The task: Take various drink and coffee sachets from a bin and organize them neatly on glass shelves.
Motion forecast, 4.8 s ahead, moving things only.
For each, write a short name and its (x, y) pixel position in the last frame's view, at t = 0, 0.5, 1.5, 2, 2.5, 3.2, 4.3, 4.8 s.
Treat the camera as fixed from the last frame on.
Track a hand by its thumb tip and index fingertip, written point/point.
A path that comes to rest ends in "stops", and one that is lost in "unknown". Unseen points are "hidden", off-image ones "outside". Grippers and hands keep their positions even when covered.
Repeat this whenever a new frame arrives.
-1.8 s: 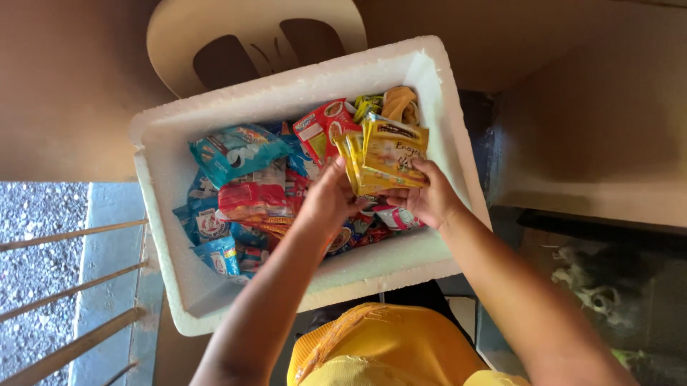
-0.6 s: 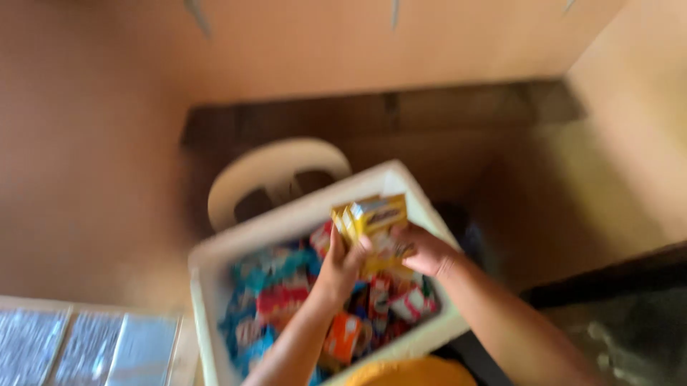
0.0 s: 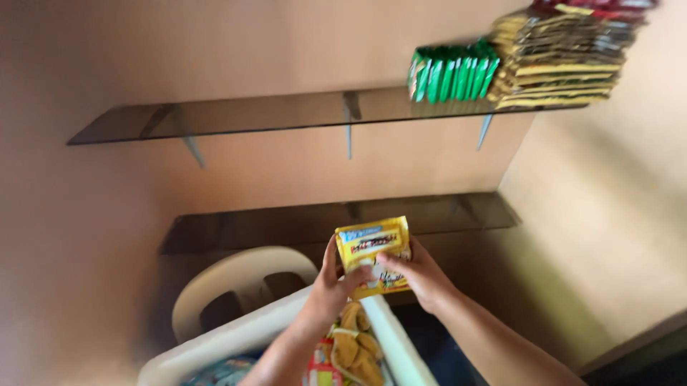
stack of yellow drink sachets: (375, 256) (464, 102) outside outside outside hidden hidden hidden
purple and white Curly Tops pack: outside outside outside outside outside outside (239, 371) (294, 356)
left hand: (363, 264)/(341, 232) (443, 108)/(426, 105) outside outside (516, 24)/(530, 6) (317, 319)/(316, 305) (236, 378)/(223, 371) (280, 359)/(289, 369)
right hand: (381, 255)/(379, 239) (491, 124)/(481, 101) outside outside (526, 51)/(532, 17) (327, 317)/(321, 311) (294, 382)/(296, 378) (330, 348)/(327, 340)

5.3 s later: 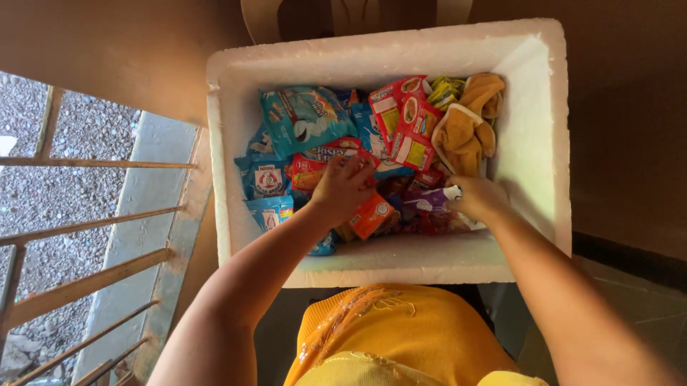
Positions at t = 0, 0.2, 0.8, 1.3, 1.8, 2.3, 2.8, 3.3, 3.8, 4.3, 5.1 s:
purple and white Curly Tops pack: (440, 203) (437, 202) (462, 202) stops
teal snack bag: (305, 118) (305, 118) (305, 118) (305, 118) (305, 118) (305, 118) (305, 118) (305, 118) (305, 118) (283, 132) (363, 181)
small orange box: (370, 216) (370, 216) (363, 227) (409, 227) (421, 216) hidden hidden hidden hidden hidden hidden
red Crispy Fry sachets: (322, 166) (322, 166) (296, 154) (323, 162) (323, 162) (323, 162) (323, 162) (323, 162) (317, 194) (309, 189) (309, 189)
strip of red seasoning sachets: (405, 121) (405, 121) (405, 121) (405, 121) (405, 121) (405, 121) (416, 134) (399, 196) (366, 196) (339, 211) (317, 215)
yellow Cheez Whiz sachet: hidden hidden hidden hidden hidden (403, 209) (381, 236) stops
left hand: (353, 209)/(370, 192) (338, 204)/(356, 187) (335, 172)/(341, 162) (371, 198)/(369, 183) (360, 221)/(362, 214) (391, 209)/(387, 198) (408, 167)/(402, 147) (381, 230)/(390, 227) (320, 182)/(326, 176) (326, 168)/(326, 136) (365, 156)/(356, 117)
right hand: (447, 207)/(449, 183) (450, 196)/(450, 160) (387, 236)/(364, 207) (431, 243)/(412, 208) (440, 226)/(426, 203) (407, 227)/(401, 212) (421, 203)/(425, 181) (416, 186)/(406, 162) (385, 228)/(378, 219) (385, 195)/(390, 190) (421, 156)/(398, 145)

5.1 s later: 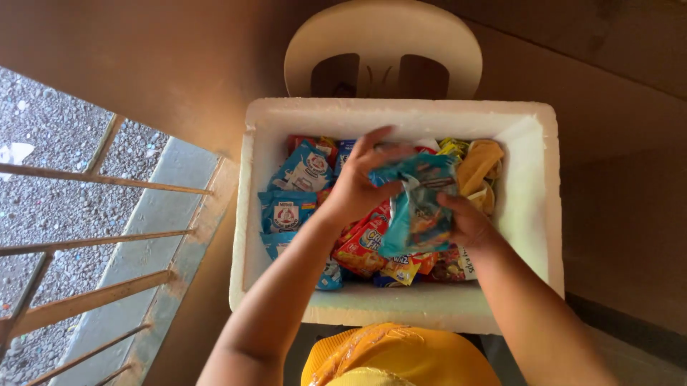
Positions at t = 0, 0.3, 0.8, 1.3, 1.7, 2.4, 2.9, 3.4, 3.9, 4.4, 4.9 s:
teal snack bag: (419, 204) (420, 202) (465, 237) (464, 243) stops
blue Bear Brand milk pouch: (401, 177) (401, 177) (396, 179) (446, 206) (428, 183) (407, 202) (409, 152) (467, 128) (514, 78) outside outside
blue Bear Brand milk pouch: (303, 169) (303, 169) (303, 169) (303, 169) (303, 169) (326, 167) (389, 149) (482, 122) (609, 26) outside hidden
left hand: (397, 185)/(395, 150) (411, 214)/(411, 203) (382, 178)/(369, 173) (431, 215)/(428, 195) (414, 172)/(400, 162) (326, 176)/(323, 157) (362, 138)/(364, 114) (443, 58)/(432, 53) outside outside unknown
right hand: (444, 190)/(421, 178) (425, 207)/(422, 198) (467, 241)/(486, 213) (448, 216)/(470, 183) (442, 193)/(438, 182) (414, 208)/(416, 203) (439, 161)/(435, 154) (497, 140)/(486, 122) (527, 97)/(519, 79) outside unknown

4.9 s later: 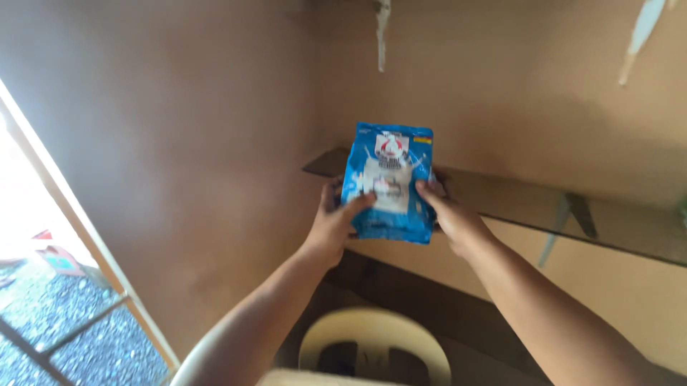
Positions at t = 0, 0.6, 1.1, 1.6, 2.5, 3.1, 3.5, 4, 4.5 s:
blue Bear Brand milk pouch: (391, 197) (353, 168) (361, 168) (358, 172) hidden hidden hidden hidden hidden
blue Bear Brand milk pouch: (390, 182) (353, 142) (358, 143) (356, 148) hidden hidden hidden hidden hidden
left hand: (371, 198)/(352, 181) (337, 135)/(330, 138) (341, 149)/(330, 140) (358, 180)/(334, 145) (391, 382)/(393, 371) outside outside outside outside
right hand: (418, 182)/(422, 175) (378, 138)/(379, 147) (379, 145)/(380, 150) (379, 151)/(383, 152) (395, 382)/(390, 359) outside outside outside outside

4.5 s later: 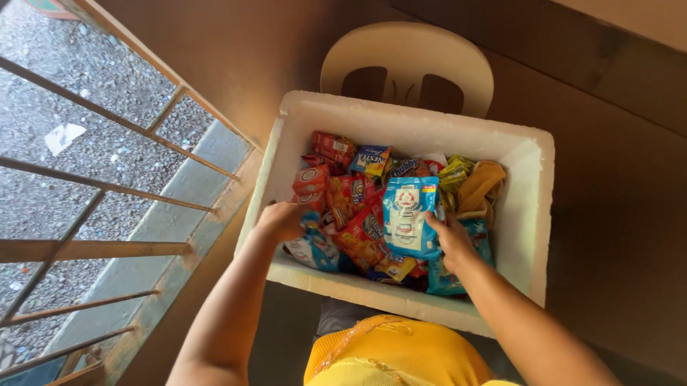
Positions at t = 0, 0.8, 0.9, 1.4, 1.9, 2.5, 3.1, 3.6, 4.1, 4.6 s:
blue Bear Brand milk pouch: (411, 217) (422, 201) (426, 198) (479, 179) (489, 152) outside outside outside outside outside
blue Bear Brand milk pouch: (312, 243) (433, 206) (440, 203) (543, 170) (589, 113) hidden hidden outside outside outside
left hand: (303, 233)/(314, 209) (433, 160)/(431, 137) (442, 152)/(440, 128) (465, 162)/(460, 135) (485, 99)/(492, 91) unknown
right hand: (427, 214)/(424, 213) (461, 182)/(426, 181) (461, 185)/(434, 180) (535, 163)/(495, 149) (574, 141)/(577, 101) unknown

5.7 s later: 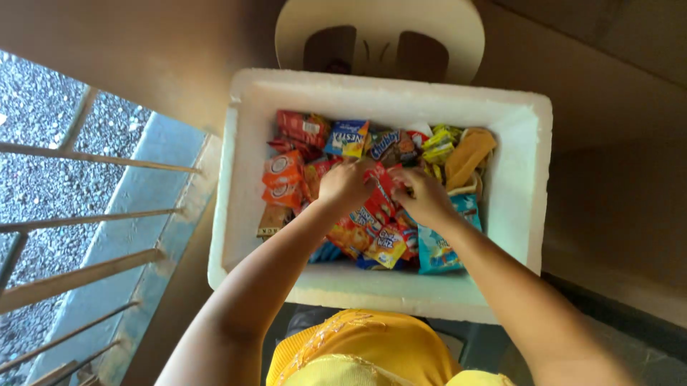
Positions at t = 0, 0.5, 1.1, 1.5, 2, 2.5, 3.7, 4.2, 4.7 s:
strip of red seasoning sachets: (365, 209) (372, 191) (380, 186) (390, 188) (376, 194) (374, 194) (374, 184) (371, 182) hidden
yellow Cheez Whiz sachet: (385, 247) (377, 237) (377, 223) stops
red Nescafe coffee sachets: (303, 128) (303, 128) (303, 128) (303, 128) (297, 124) (345, 170) (335, 163) (335, 163) hidden
bundle of yellow Tang sachets: hidden hidden hidden hidden (316, 133) (316, 133) (321, 136) (323, 128) (371, 138)
blue and yellow Nestea sachet: (348, 138) (348, 138) (348, 138) (348, 138) (348, 138) (348, 138) (348, 138) (352, 122) hidden
left hand: (372, 177)/(369, 167) (356, 216)/(363, 196) (367, 190)/(363, 156) (375, 186)/(372, 163) (312, 140)/(315, 129) (339, 192)/(353, 181) (314, 145)/(310, 120) (307, 129)/(312, 125) (362, 127)/(354, 107)
right hand: (393, 188)/(392, 170) (396, 240)/(388, 222) (395, 228)/(393, 217) (395, 214)/(396, 200) (377, 201)/(376, 191) (369, 176)/(368, 169) (380, 198)/(384, 187) (371, 203)/(373, 191) (394, 159)/(392, 122)

